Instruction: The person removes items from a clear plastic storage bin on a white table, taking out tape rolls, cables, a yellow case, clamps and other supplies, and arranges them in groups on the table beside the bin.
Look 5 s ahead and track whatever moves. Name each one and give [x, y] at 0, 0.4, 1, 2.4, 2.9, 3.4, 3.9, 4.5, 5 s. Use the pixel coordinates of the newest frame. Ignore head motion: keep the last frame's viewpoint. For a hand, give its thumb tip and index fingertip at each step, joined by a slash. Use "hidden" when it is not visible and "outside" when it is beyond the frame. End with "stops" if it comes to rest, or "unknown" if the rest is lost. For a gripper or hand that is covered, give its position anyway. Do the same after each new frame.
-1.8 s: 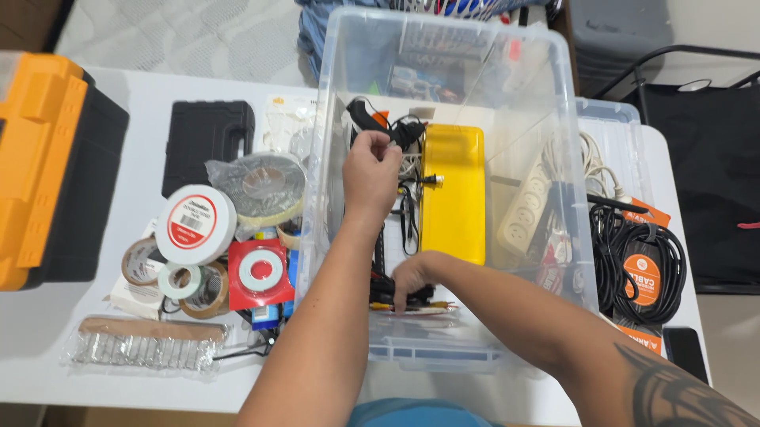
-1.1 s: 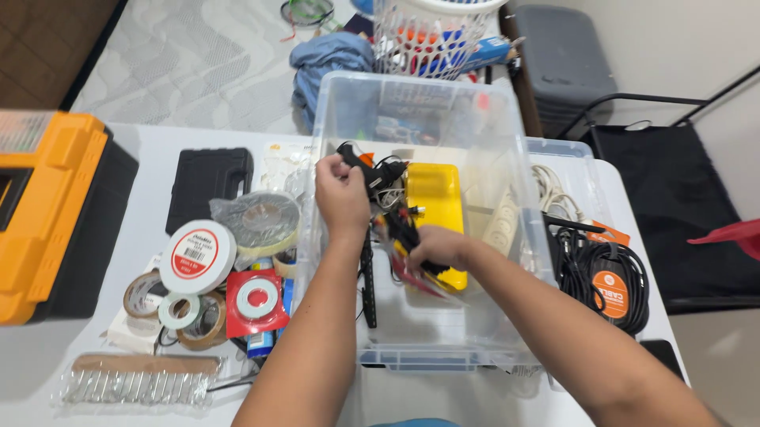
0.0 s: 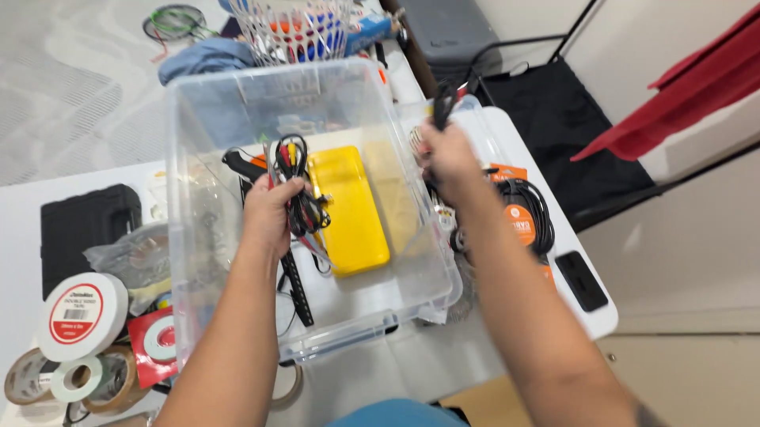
black and orange glue gun: [247, 167] [247, 167] [247, 167] [247, 167] [247, 167] [247, 167] [243, 153] [231, 98] [416, 1]
red and clear flat packet: [297, 225] [307, 217] [316, 212] [468, 174] [445, 200] [445, 200] [445, 200] hidden hidden
coiled black AV cable: [439, 125] [476, 189] [477, 212] hidden hidden hidden hidden hidden hidden
coiled black AV cable: [299, 190] [311, 184] [340, 157] hidden [463, 210] hidden hidden hidden hidden
left hand: [298, 180]/[295, 174] [313, 180]/[306, 170] [306, 178]/[300, 165] [264, 168]/[261, 158] [244, 174]/[238, 169] [221, 170]/[217, 165] [227, 162]/[224, 160] [234, 167]/[225, 164] [359, 125]/[349, 120]
right hand: [423, 131]/[424, 143] [464, 196]/[477, 192] [349, 172]/[351, 167] [465, 180]/[473, 177] [340, 173]/[347, 160] [286, 221]/[287, 212] [269, 170]/[275, 153] [260, 122]/[264, 89] [403, 54]/outside

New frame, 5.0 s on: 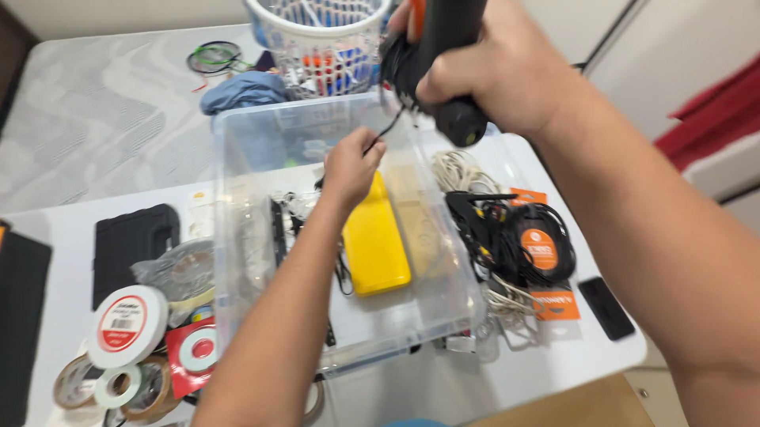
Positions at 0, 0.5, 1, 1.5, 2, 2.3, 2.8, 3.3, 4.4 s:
black and orange glue gun: [445, 53] [508, 190] [487, 232] [480, 212] stops
bundled white cord: [294, 211] [294, 211] [294, 211] [299, 193] [284, 183] [314, 205] [307, 141] [323, 200] [508, 236]
left hand: [385, 148]/[375, 143] [497, 201]/[483, 192] [389, 207]/[389, 190] [279, 202]/[271, 191] [274, 185]/[266, 177] [265, 184]/[258, 179] [331, 210]/[318, 201] [327, 213]/[332, 191] [328, 216]/[318, 199]
right hand: [431, 91]/[421, 42] [506, 212]/[511, 176] [492, 245]/[487, 220] [316, 194]/[320, 175] [302, 206]/[310, 192] [305, 200]/[315, 188] [321, 140]/[322, 132] [315, 220]/[321, 187] [511, 249]/[520, 241]

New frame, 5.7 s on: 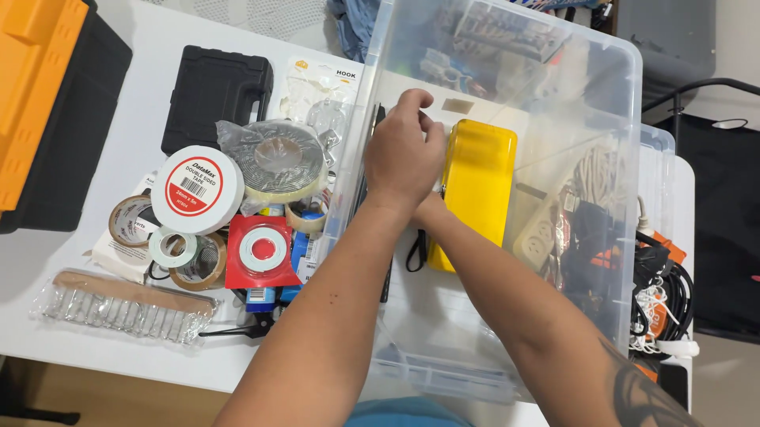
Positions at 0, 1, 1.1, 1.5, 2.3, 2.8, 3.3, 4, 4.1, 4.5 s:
black metal brackets with tangled cable: [389, 255] [395, 260] [402, 260] [435, 221] [502, 227] [529, 241] outside [631, 310] [629, 305] [629, 323]
left hand: [433, 125]/[425, 104] [422, 117]/[418, 105] [423, 116]/[419, 105] [414, 123]/[412, 114] [470, 259]/[461, 222] [535, 191]/[536, 200] outside [560, 261]/[543, 244] [553, 258]/[536, 241] [548, 254]/[538, 235]
right hand: [372, 193]/[367, 170] [358, 240]/[364, 225] [363, 228]/[369, 218] [464, 197]/[467, 207] [561, 235]/[552, 233] [545, 204]/[538, 203] outside [613, 315]/[634, 302] [603, 314]/[636, 303] [618, 324]/[659, 294]

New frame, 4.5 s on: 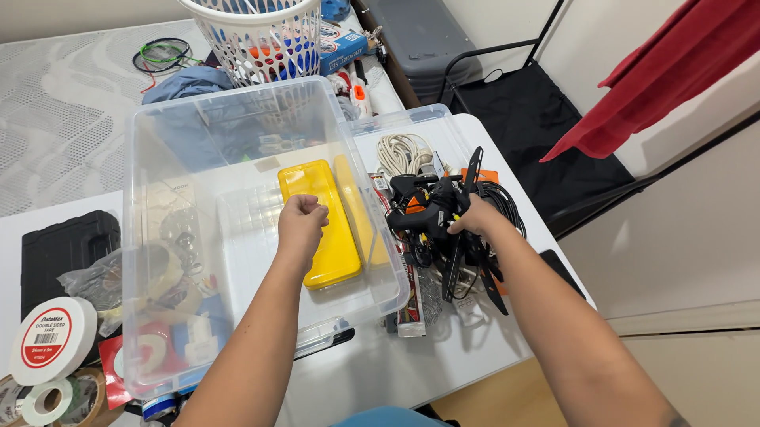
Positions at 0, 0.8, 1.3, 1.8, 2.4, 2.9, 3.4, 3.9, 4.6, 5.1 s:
yellow metal case: [329, 225] [329, 225] [319, 213] [311, 211] [301, 208] [210, 170] outside [92, 292] [98, 298] [6, 329]
black metal brackets with tangled cable: [464, 228] [474, 203] stops
left hand: [324, 209]/[318, 201] [299, 212]/[297, 219] [313, 228]/[301, 230] [298, 219]/[282, 231] [285, 199]/[292, 211] [183, 190]/[213, 195] outside [67, 311]/[92, 313] [96, 322]/[56, 333] [54, 318]/[42, 321]
right hand: [452, 232]/[472, 196] [334, 191]/[339, 197] [325, 212]/[339, 214] [320, 199]/[330, 210] [308, 186]/[305, 204] [236, 161]/[225, 177] [3, 257]/[25, 270] [119, 277]/[140, 281] [138, 298]/[164, 292] [250, 187]/[263, 160]

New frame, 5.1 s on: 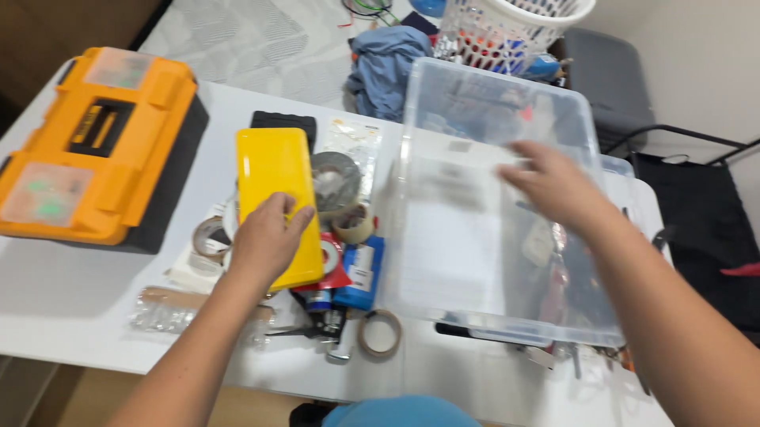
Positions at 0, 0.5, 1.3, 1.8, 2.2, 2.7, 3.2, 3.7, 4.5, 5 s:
yellow metal case: [277, 202] [297, 221] [297, 221] [297, 221] [297, 221] [297, 221] [289, 199] [289, 200] [458, 106] [505, 190]
clear plastic storage bin: [499, 208] [500, 187] [521, 205] [501, 176] [505, 193] [509, 199] stops
left hand: [312, 211]/[290, 206] [393, 214]/[388, 203] [400, 281]/[391, 267] [398, 199]/[387, 187] [399, 214]/[387, 163] [404, 217]/[378, 178] [258, 205]/[237, 204] [279, 201]/[261, 213] [425, 117]/[415, 122] [487, 181]/[483, 189]
right hand: [508, 176]/[516, 156] [580, 221]/[587, 215] [607, 281]/[615, 281] [585, 206]/[592, 207] [580, 220]/[599, 189] [590, 233]/[606, 203] [314, 170]/[319, 169] [300, 205]/[311, 209] [475, 117]/[462, 123] [520, 187]/[516, 197]

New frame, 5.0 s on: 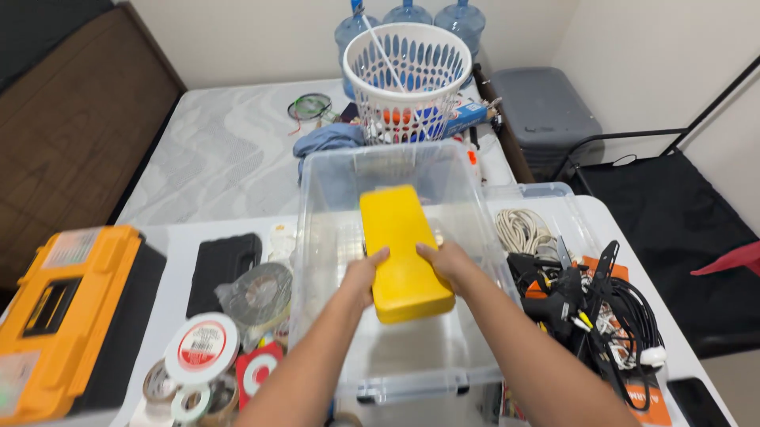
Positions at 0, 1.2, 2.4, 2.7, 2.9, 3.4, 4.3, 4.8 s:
yellow metal case: [404, 253] [427, 249] [427, 280] stops
black metal brackets with tangled cable: [591, 314] [591, 314] [591, 314] [604, 325] [599, 325] [581, 325] [608, 252] [416, 205]
left hand: [386, 247]/[392, 253] [420, 273]/[415, 276] [468, 321]/[464, 306] [620, 365]/[611, 353] [598, 368]/[573, 348] [597, 338]/[599, 351] [615, 314]/[587, 282] [400, 245]/[396, 230]
right hand: [418, 245]/[425, 252] [417, 268]/[429, 260] [595, 344]/[624, 337] [591, 357]/[613, 354] [597, 355]/[596, 354] [591, 362]/[589, 357] [578, 269]/[570, 269] [392, 190]/[393, 183]

